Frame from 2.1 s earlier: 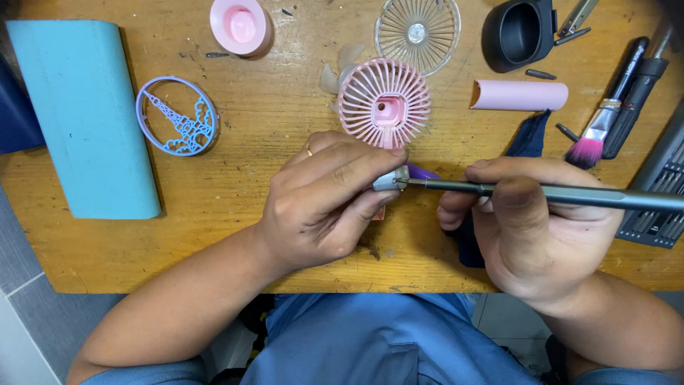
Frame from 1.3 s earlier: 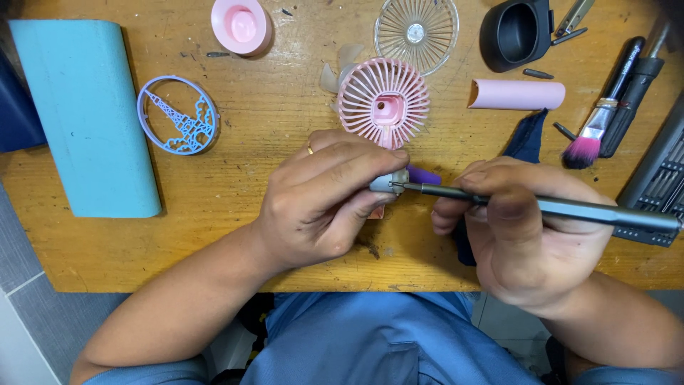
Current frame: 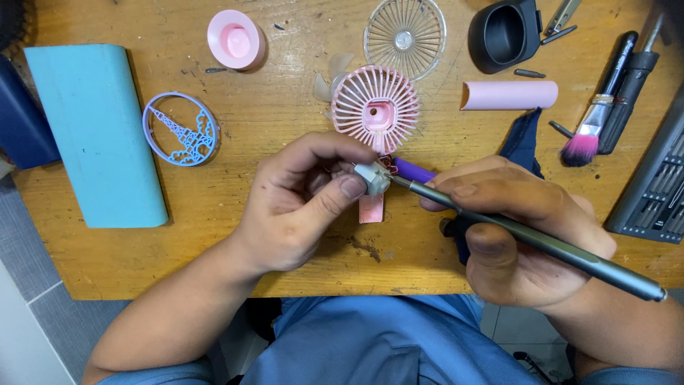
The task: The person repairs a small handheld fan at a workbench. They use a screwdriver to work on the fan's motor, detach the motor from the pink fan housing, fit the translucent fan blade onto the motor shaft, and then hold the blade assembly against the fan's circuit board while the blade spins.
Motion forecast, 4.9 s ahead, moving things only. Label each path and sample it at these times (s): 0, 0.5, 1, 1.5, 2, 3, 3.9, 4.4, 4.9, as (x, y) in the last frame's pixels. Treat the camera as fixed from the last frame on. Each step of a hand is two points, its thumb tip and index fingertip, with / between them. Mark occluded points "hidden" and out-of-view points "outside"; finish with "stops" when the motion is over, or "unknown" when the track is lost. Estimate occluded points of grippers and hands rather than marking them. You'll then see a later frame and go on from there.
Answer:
grey precision screwdriver: (529, 236) (512, 272) (515, 281) (490, 303) (487, 298) (471, 283) (503, 290) (497, 301) (512, 303)
silver metal motor casing: (370, 178) (374, 179) (376, 190) (373, 196) (369, 199) (372, 196) (378, 200) (380, 207) (382, 211)
beige plastic motor end cap: (381, 184) (385, 185) (386, 195) (384, 199) (380, 201) (382, 200) (389, 202) (390, 209) (392, 213)
left hand: (358, 192)/(368, 156) (357, 190)/(377, 160) (361, 198)/(378, 173) (357, 201)/(372, 178) (356, 205)/(370, 181) (359, 202)/(372, 175) (364, 205)/(381, 177) (369, 215)/(389, 193) (370, 216)/(389, 200)
right hand: (464, 234)/(464, 192) (447, 245)/(455, 225) (439, 257)/(444, 229) (425, 283)/(433, 256) (425, 279)/(429, 249) (422, 267)/(433, 248) (445, 253)/(452, 239) (441, 271)/(451, 254) (446, 264)/(453, 254)

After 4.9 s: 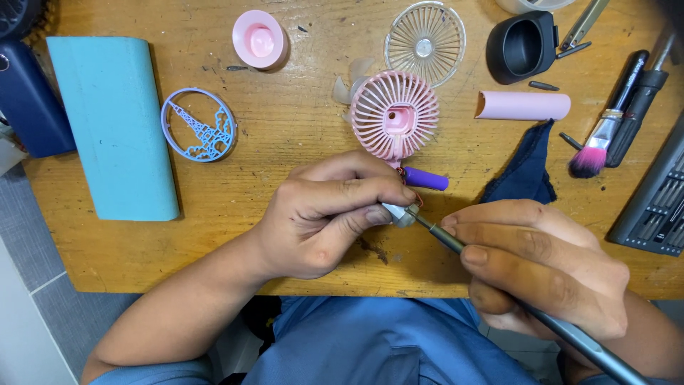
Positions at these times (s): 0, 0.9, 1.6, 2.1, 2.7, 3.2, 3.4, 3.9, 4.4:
grey precision screwdriver: (531, 307) (494, 95) stops
silver metal motor casing: (399, 212) (409, 185) (416, 194) (405, 179) (397, 170) (395, 169) (393, 168) (411, 179) (416, 186)
beige plastic motor end cap: (410, 214) (423, 186) (432, 193) (462, 169) (452, 162) (449, 156) (457, 140) (454, 95) (454, 95)
copper-wound motor rotor: hidden hidden hidden (419, 182) (402, 173) (399, 172) (395, 171) (421, 184) (429, 190)
left hand: (386, 216)/(407, 201) (393, 198)/(410, 165) (403, 210)/(419, 177) (395, 201)/(409, 158) (379, 180)/(409, 146) (373, 174)/(408, 145) (370, 172)/(408, 145) (390, 190)/(419, 157) (401, 203)/(423, 166)
right hand: (460, 266)/(470, 257) (493, 142)/(493, 97) (424, 213)/(457, 174) (463, 197)/(512, 128) (462, 180)/(465, 133) (462, 176)/(461, 128) (468, 161)/(466, 120) (426, 201)/(441, 175) (426, 201)/(442, 177)

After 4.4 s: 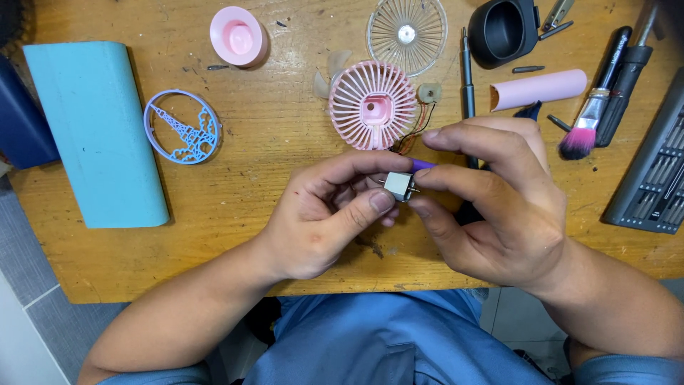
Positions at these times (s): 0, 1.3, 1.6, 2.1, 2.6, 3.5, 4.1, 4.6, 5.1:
silver metal motor casing: (399, 186) (395, 184) (396, 189) (405, 203) (398, 195) (379, 202) (374, 193) hidden hidden
copper-wound motor rotor: (411, 189) (410, 186) (411, 190) (420, 198) (413, 192) (423, 189) (420, 202) (420, 225) (408, 191)
left hand: (384, 204)/(405, 166) (382, 199)/(399, 166) (385, 204)/(397, 170) (403, 217)/(406, 184) (398, 203)/(396, 175) (374, 217)/(387, 194) (385, 202)/(401, 207) (400, 218)/(417, 228) (389, 192)/(414, 194)
right hand: (409, 200)/(422, 176) (415, 187)/(423, 177) (413, 191)/(423, 181) (428, 195)/(424, 188) (425, 195)/(422, 189) (450, 193)/(444, 185) (445, 202)/(441, 195) (446, 220)/(442, 220) (435, 200)/(457, 173)

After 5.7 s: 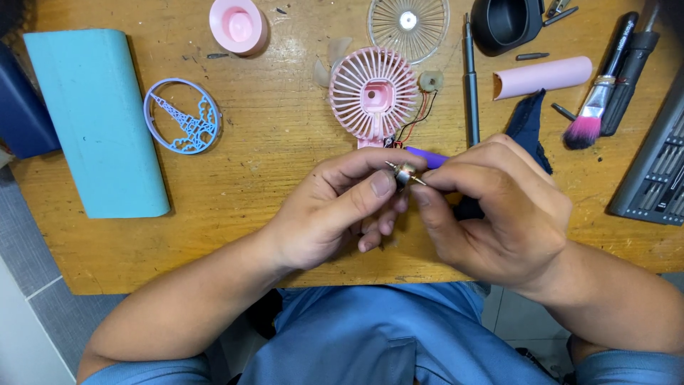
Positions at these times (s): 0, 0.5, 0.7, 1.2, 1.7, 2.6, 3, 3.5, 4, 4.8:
silver metal motor casing: hidden (384, 171) (386, 176) (391, 180) (392, 178) (398, 186) (398, 178) (404, 196) (400, 177) (397, 189)
copper-wound motor rotor: (405, 174) (410, 184) (408, 188) (412, 184) (403, 191) (407, 192) (415, 177) (416, 177) (417, 178) (412, 191)
left hand: (382, 181)/(418, 164) (367, 167)/(401, 138) (371, 173)/(396, 158) (378, 181)/(401, 163) (378, 178)/(400, 159) (387, 190)/(405, 173) (390, 207)/(403, 155) (402, 214)/(409, 177) (393, 202)/(408, 155) (394, 206)/(403, 175)
right hand: (416, 185)/(430, 178) (425, 190)/(436, 186) (421, 193)/(434, 189) (425, 189)/(439, 186) (415, 198)/(426, 196) (410, 198)/(421, 194) (418, 187)/(426, 174) (426, 189)/(424, 180) (418, 188)/(433, 172) (417, 193)/(431, 190)

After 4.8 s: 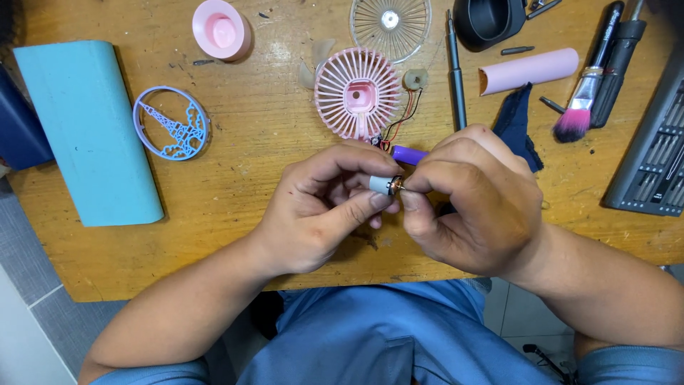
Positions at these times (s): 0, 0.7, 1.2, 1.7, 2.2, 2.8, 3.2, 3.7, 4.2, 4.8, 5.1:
silver metal motor casing: (383, 185) (382, 196) (380, 191) (374, 170) (385, 227) (386, 220) (384, 195) (385, 194) (380, 186) (379, 185) (383, 190)
copper-wound motor rotor: (397, 186) (397, 194) (412, 191) (433, 171) (413, 194) (395, 176) (431, 178) (402, 196) (395, 195) stops
left hand: (380, 202)/(388, 171) (377, 204)/(382, 184) (372, 203)/(375, 179) (374, 198)/(379, 147) (377, 245)/(395, 223) (376, 240)/(396, 209) (376, 216)/(391, 177) (376, 211)/(392, 174) (371, 202)/(388, 165) (368, 200)/(388, 162) (372, 205)/(394, 169)
right hand: (402, 188)/(415, 184) (405, 192)/(417, 190) (429, 193)/(439, 188) (454, 172)/(459, 158) (437, 193)/(438, 191) (418, 204)/(394, 159) (432, 202)/(440, 162) (409, 201)/(412, 190) (407, 204)/(406, 193) stops

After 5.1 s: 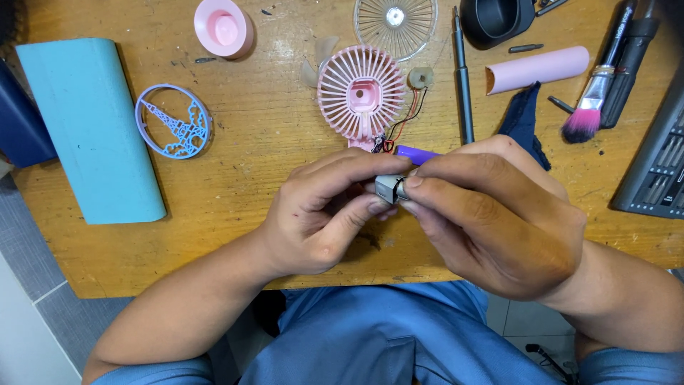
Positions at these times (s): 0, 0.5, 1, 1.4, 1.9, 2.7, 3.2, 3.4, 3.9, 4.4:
silver metal motor casing: (388, 188) (389, 187) (394, 191) (392, 186) (395, 190) (352, 161) (329, 123) (345, 133) (350, 122) (287, 88)
beige plastic motor end cap: (420, 78) (420, 78) (420, 78) (420, 78) (420, 78) (420, 78) (432, 86) (433, 94) (443, 100) (422, 85)
copper-wound motor rotor: (403, 189) (402, 191) (409, 192) (408, 185) (409, 188) (366, 153) (310, 131) (326, 139) (314, 109) (301, 80)
left hand: (376, 203)/(399, 167) (378, 202)/(400, 163) (381, 208)/(403, 166) (385, 202)/(399, 159) (385, 208)/(394, 168) (365, 188)/(349, 146) (343, 147)/(324, 105) (353, 154)/(339, 114) (357, 147)/(343, 110) (306, 112)/(282, 66)
right hand: (413, 201)/(412, 186) (407, 206)/(406, 191) (417, 205)/(424, 190) (418, 198)/(421, 182) (417, 199)/(417, 181) (467, 91)/(467, 53) (435, 92)/(446, 74) (438, 94)/(451, 81) (446, 110)/(447, 78) (443, 97)/(457, 39)

